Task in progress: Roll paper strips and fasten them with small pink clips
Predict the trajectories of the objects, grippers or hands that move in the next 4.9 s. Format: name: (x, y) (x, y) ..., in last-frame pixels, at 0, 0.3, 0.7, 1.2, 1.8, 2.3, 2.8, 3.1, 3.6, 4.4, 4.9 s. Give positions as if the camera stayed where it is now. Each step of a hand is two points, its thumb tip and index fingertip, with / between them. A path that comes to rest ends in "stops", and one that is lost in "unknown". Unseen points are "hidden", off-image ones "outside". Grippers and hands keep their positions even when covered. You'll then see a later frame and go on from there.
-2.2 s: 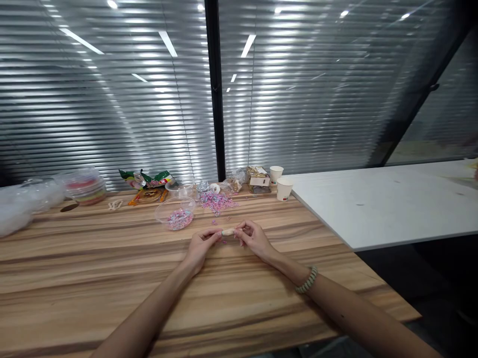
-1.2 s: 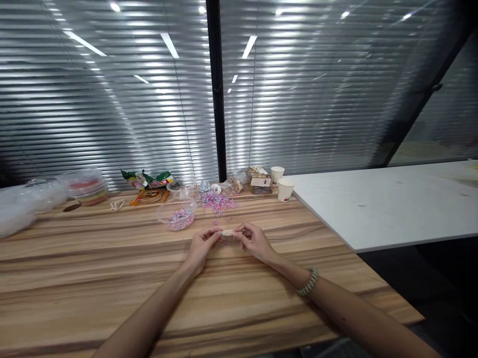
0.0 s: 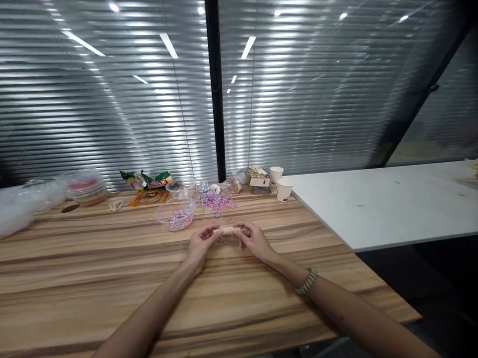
right hand: (236, 231)/(233, 228) (235, 231)/(233, 228) (236, 230)/(233, 228) (236, 230)/(233, 228) (236, 231)/(233, 230) (235, 232)/(232, 232) (236, 231)/(232, 230) (236, 231)/(232, 231) (235, 232)/(232, 231) (237, 234)/(231, 235) (236, 236)/(229, 237)

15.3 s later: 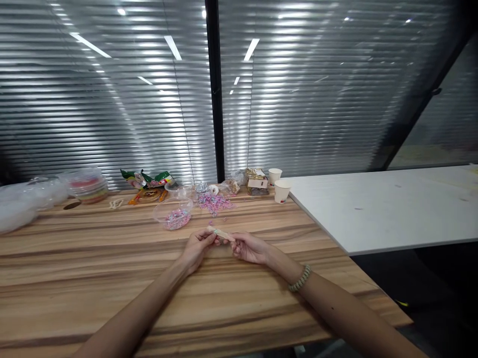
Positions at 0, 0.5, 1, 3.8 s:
left hand: (217, 236)/(220, 236) (217, 245)/(217, 244) (214, 235)/(218, 231) (158, 259)/(160, 244)
right hand: (231, 236)/(223, 240) (230, 242)/(222, 247) (231, 235)/(225, 238) (282, 224)/(284, 232)

